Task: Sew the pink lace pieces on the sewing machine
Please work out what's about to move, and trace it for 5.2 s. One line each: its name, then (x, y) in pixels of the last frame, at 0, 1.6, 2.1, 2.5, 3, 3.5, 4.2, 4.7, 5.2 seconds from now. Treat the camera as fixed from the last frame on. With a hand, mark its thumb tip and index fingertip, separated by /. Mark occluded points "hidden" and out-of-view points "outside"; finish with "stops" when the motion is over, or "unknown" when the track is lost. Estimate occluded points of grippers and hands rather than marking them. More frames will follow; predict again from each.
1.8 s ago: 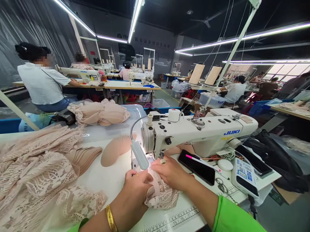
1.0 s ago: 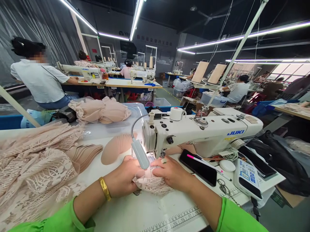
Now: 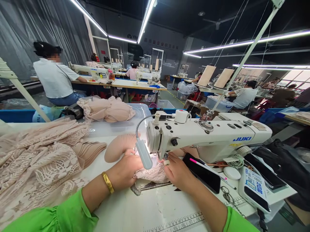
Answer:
pink lace cup piece: (153, 173) (151, 175) (149, 175) (148, 174) (146, 171) (146, 169) (144, 175) (137, 165) (140, 160)
left hand: (138, 173)/(146, 175) (135, 184)/(142, 184) (136, 173)/(142, 176) (135, 173)/(138, 177) (135, 175)/(137, 177) (137, 175)/(139, 177) (139, 176)/(139, 182) (144, 180)/(143, 186) unknown
right hand: (168, 165)/(161, 167) (160, 171)/(158, 173) (156, 172)/(155, 171) (156, 173)/(155, 173) (159, 166)/(157, 165) (159, 167)/(160, 168) (158, 176)/(154, 178) (157, 177)/(155, 182) (157, 170)/(154, 173)

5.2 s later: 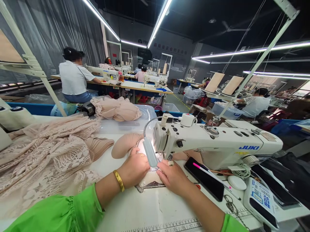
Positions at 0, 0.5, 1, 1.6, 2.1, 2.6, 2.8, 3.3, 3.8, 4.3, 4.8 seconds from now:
pink lace cup piece: (145, 157) (137, 152) stops
pink lace cup piece: (83, 180) (83, 180) (99, 193) outside (123, 228) (123, 212) (123, 211) (124, 212) (122, 216) stops
beige oval cup lining: hidden hidden hidden hidden hidden (123, 142) (124, 141) (115, 179) (102, 146) hidden hidden
right hand: (159, 170)/(157, 172) (159, 178)/(153, 177) outside/(123, 200) (132, 192)/(130, 194) (137, 191)/(142, 192) (142, 174)/(143, 179) (142, 174)/(143, 179) (152, 171)/(148, 172) (146, 179)/(144, 177) (143, 180)/(143, 180) (143, 180)/(143, 180)

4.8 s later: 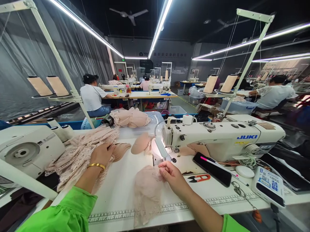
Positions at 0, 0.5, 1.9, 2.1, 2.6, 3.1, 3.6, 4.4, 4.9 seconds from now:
pink lace cup piece: (148, 191) (148, 190) (145, 155) (148, 160) (145, 164) (146, 165) (146, 164) (146, 155) (150, 159)
beige oval cup lining: (120, 151) hidden (146, 153) (151, 161) (157, 164) (157, 165) (157, 163) (153, 155) (152, 158)
right hand: (159, 167)/(159, 169) (164, 161)/(161, 165) (161, 168)/(156, 171) (164, 174)/(161, 180) (171, 169)/(166, 172) (172, 171)/(167, 176) (173, 169)/(168, 171) (173, 164)/(170, 166) (167, 164)/(165, 162)

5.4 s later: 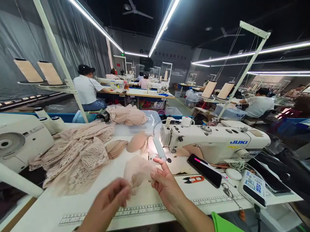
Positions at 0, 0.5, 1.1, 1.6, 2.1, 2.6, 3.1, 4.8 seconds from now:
pink lace cup piece: (138, 171) (145, 185) (150, 187) (152, 186) (145, 173) (162, 189) (163, 181) (161, 172)
beige oval cup lining: (140, 170) (150, 184) (153, 186) (155, 185) (148, 172) hidden hidden hidden
left hand: (128, 186)/(129, 185) (137, 175)/(141, 170) (143, 172)/(146, 171) (147, 172)/(148, 170) (142, 162)/(142, 157) (153, 183)/(152, 188) (155, 177)/(152, 180) unknown

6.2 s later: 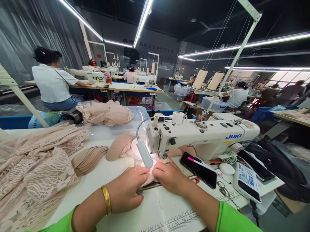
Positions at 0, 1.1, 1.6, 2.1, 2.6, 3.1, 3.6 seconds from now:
pink lace cup piece: (146, 169) (149, 169) (148, 167) (146, 165) (141, 161) (139, 155) (143, 158)
right hand: (159, 173)/(154, 176) (162, 171)/(151, 165) (162, 165)/(158, 166) (163, 172)/(157, 175) (163, 175)/(159, 180) (161, 172)/(153, 172) (161, 171)/(155, 173)

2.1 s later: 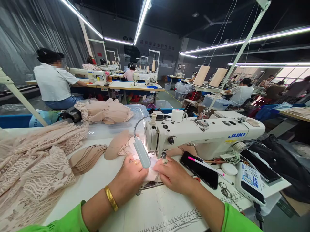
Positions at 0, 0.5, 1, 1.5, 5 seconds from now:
pink lace cup piece: hidden hidden hidden (133, 138) outside
pink lace cup piece: (144, 164) (140, 160) (137, 154) (142, 157) (50, 194)
right hand: (162, 172)/(156, 175) (162, 175)/(157, 180) (159, 172)/(152, 172) (160, 171)/(154, 173) outside/(98, 228)

